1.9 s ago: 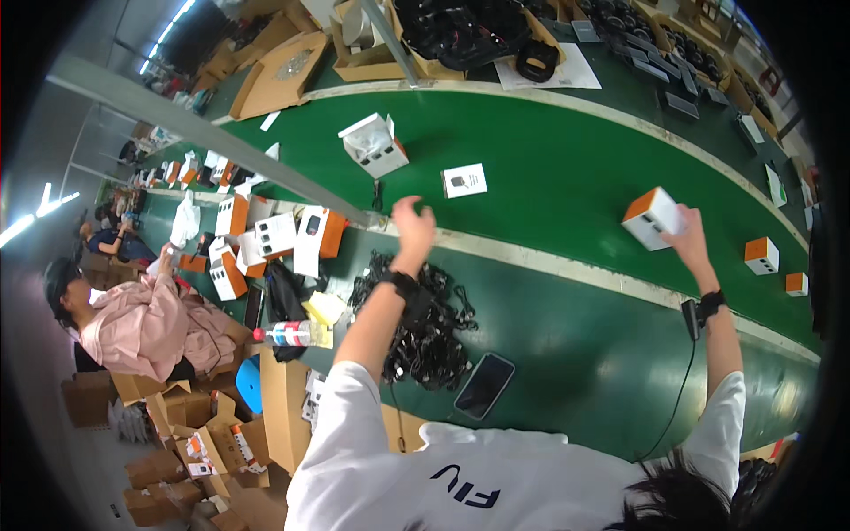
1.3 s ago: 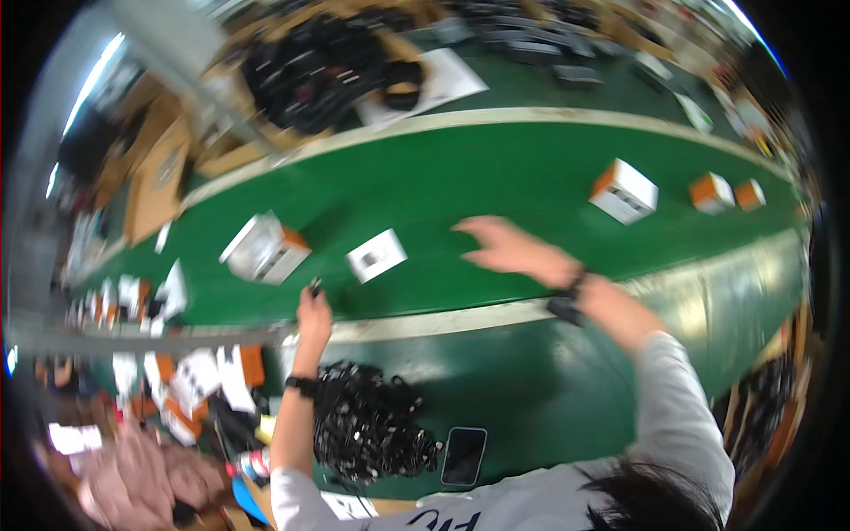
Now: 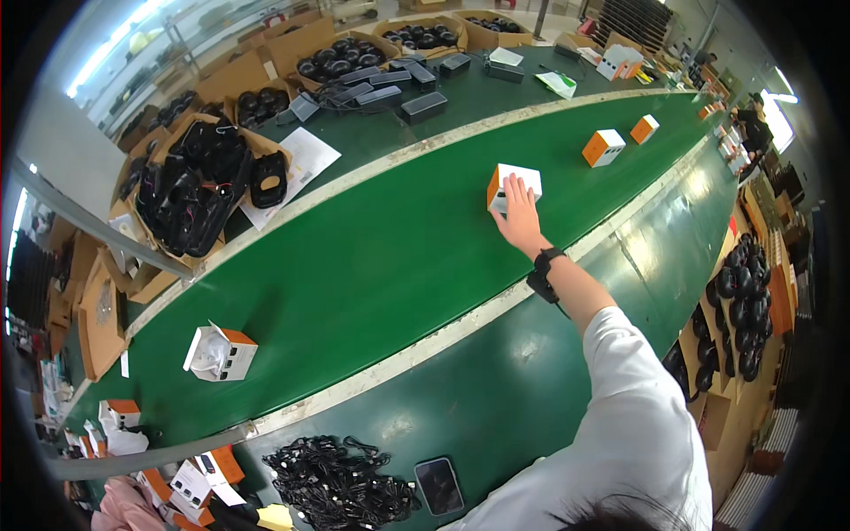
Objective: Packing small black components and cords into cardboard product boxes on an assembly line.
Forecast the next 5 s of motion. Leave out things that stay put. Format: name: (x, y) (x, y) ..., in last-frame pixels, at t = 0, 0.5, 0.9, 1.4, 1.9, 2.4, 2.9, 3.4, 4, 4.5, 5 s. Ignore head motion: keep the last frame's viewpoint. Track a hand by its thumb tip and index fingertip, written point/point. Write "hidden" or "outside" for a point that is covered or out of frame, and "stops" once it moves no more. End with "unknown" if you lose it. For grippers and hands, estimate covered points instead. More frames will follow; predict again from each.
white and orange product box: (220, 353) (220, 353) (220, 353) (220, 353) (280, 306) (286, 304) (299, 297) (301, 299) (308, 304) (321, 299) (335, 285)
bundled black cord: hidden hidden hidden (239, 412) (230, 326) (241, 321) (251, 316) (262, 310) hidden hidden hidden
left hand: outside/(283, 529) outside outside (253, 390)/(250, 368) (249, 343)/(235, 340) (264, 331)/(257, 330) (277, 328)/(268, 317) (291, 328)/(277, 315) (281, 322)/(258, 317) (310, 322)/(301, 305) (319, 310)/(315, 299)
right hand: (495, 208)/(508, 175) (516, 188)/(512, 166) (492, 202)/(480, 184) (271, 410)/(259, 400) (261, 305)/(253, 307) (264, 311)/(260, 313) (279, 310)/(273, 313) (289, 305)/(277, 298) (306, 307)/(296, 291) (325, 300)/(308, 290) (340, 281)/(328, 276)

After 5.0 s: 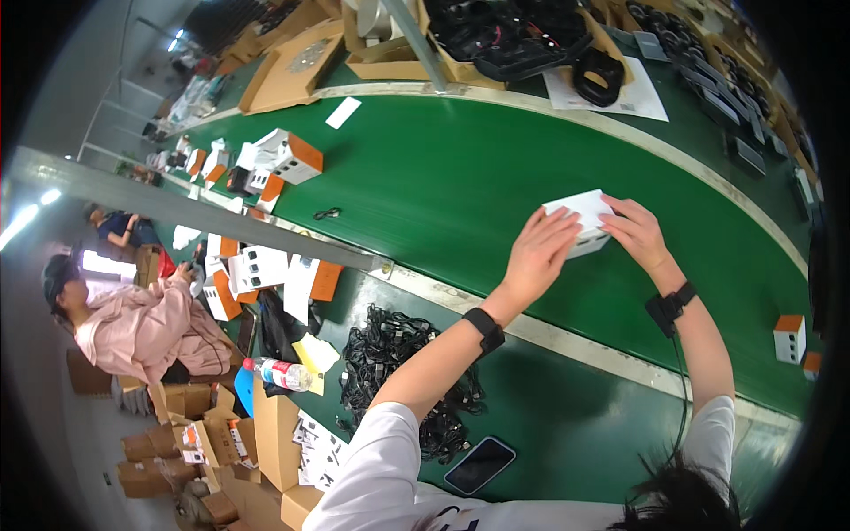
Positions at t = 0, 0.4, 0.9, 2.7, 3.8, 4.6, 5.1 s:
white and orange product box: (580, 223) (583, 233) (568, 235) (780, 280) stops
white and orange product box: (291, 157) (291, 157) (291, 157) (323, 164) (653, 440) (649, 466) (653, 462)
bundled black cord: (327, 212) (327, 212) (327, 212) (615, 234) (665, 441) (650, 470) (662, 458)
left hand: (569, 240)/(577, 227) (577, 252)/(585, 243) (574, 270)/(587, 255) (377, 150)/(346, 142) (660, 461)/(652, 456) (624, 467)/(631, 453) (646, 473)/(654, 456)
right hand: (605, 232)/(601, 218) (608, 243)/(607, 232) (612, 260)/(616, 245) (602, 246)/(596, 228) (663, 454)/(666, 447) (639, 499)/(656, 487) (655, 475)/(660, 466)

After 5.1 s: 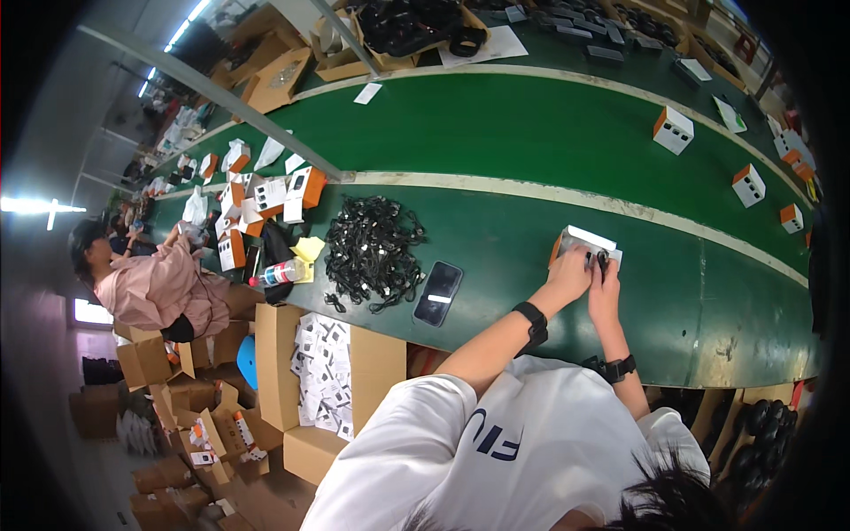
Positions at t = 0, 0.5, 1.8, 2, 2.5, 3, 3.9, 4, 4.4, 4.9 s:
white and orange product box: (586, 252) (580, 247) (572, 238) (571, 242) (569, 247) (569, 253) (580, 239) (611, 189) (679, 170) (711, 174)
bundled black cord: (602, 260) (593, 254) (580, 236) hidden hidden hidden hidden hidden hidden hidden
left hand: (587, 267)/(587, 252) (580, 258)/(580, 255) (565, 254)/(566, 242) (566, 254)/(569, 243) (554, 254)/(548, 237) (553, 266)/(559, 246) (547, 261)/(552, 237) (508, 228)/(507, 208) (384, 161)/(370, 160) (356, 155)/(336, 158)
right hand: (597, 265)/(599, 260) (592, 259)/(591, 248) (594, 248)/(596, 229) (582, 263)/(585, 250) (582, 255)/(592, 235) (589, 274)/(581, 252) (593, 257)/(595, 216) (626, 208)/(629, 175) (710, 177)/(707, 151) (640, 170)/(631, 146)

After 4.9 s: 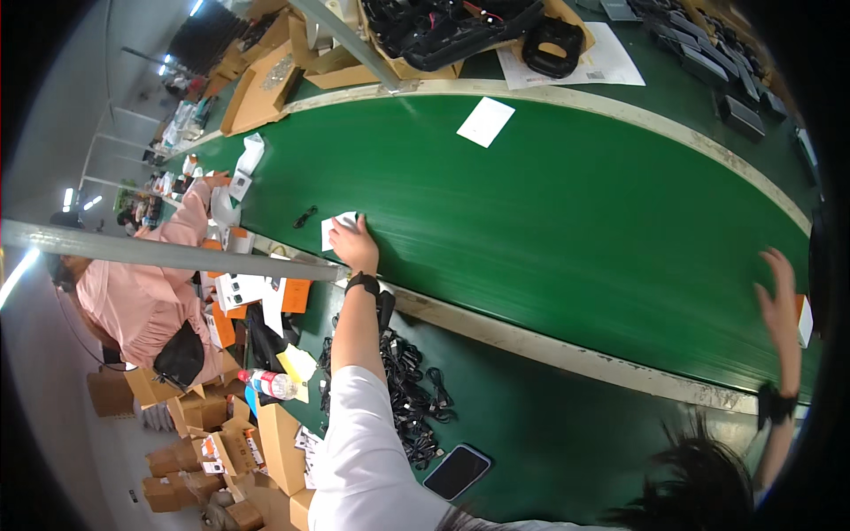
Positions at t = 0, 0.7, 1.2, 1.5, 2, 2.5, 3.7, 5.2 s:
bundled black cord: (305, 216) (305, 216) (305, 216) (305, 216) (314, 235) hidden hidden hidden
small white instruction leaflet: (485, 121) (463, 138) (306, 415) hidden hidden hidden hidden hidden
small white instruction leaflet: (339, 230) (352, 269) (316, 419) hidden hidden hidden hidden hidden
left hand: (350, 221)/(321, 224) (329, 262)/(333, 265) (336, 350)/(335, 344) (292, 488)/(291, 485) (314, 507)/(313, 504) (408, 445)/(416, 448) (268, 376)/(275, 367) (257, 220)/(263, 215)
right hand: (744, 341)/(749, 308) (467, 155)/(474, 145) (359, 334)/(362, 339) (365, 252)/(355, 235) (333, 233)/(332, 225) (393, 386)/(395, 372) (632, 489)/(637, 475) (524, 423)/(523, 406)

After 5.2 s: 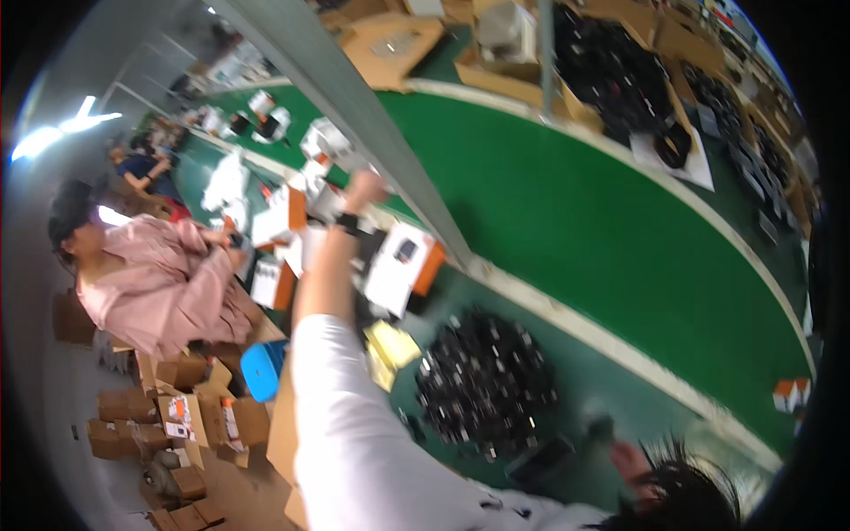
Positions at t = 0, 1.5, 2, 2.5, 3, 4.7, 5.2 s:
bundled black cord: hidden (625, 444) (623, 475) (626, 472) (625, 476) hidden hidden
left hand: (383, 174)/(387, 172) outside outside outside unknown
right hand: (597, 417)/(596, 404) (622, 391)/(627, 383) (628, 441)/(635, 439) (626, 443)/(633, 438) stops

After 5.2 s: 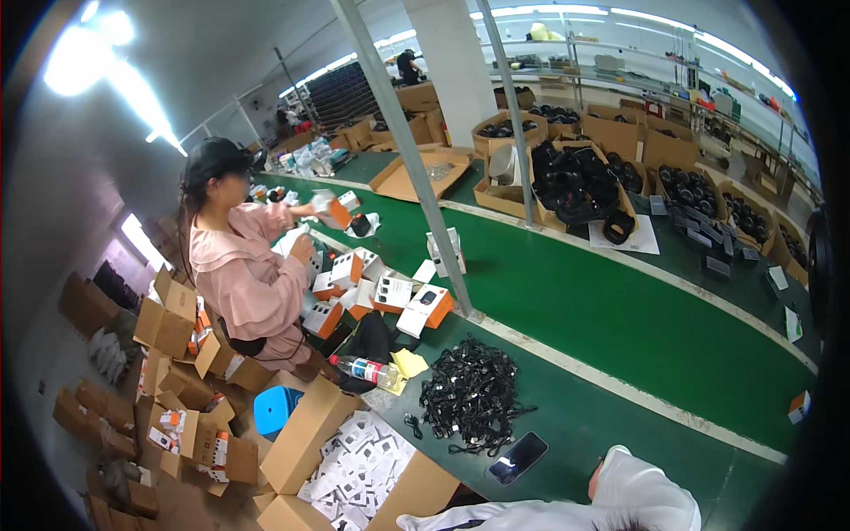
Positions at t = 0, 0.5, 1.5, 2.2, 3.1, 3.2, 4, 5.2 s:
white and orange product box: (446, 251) (446, 251) (451, 267) (580, 353) (610, 425) stops
bundled black cord: hidden hidden hidden (623, 444) (615, 429) (615, 425) (611, 424) hidden
right hand: (613, 483)/(615, 481) (572, 469)/(577, 451) (616, 455)/(617, 450) (623, 448)/(618, 448) (617, 435)/(621, 427) (617, 432)/(621, 423) (613, 434)/(612, 422) (627, 440)/(636, 427)

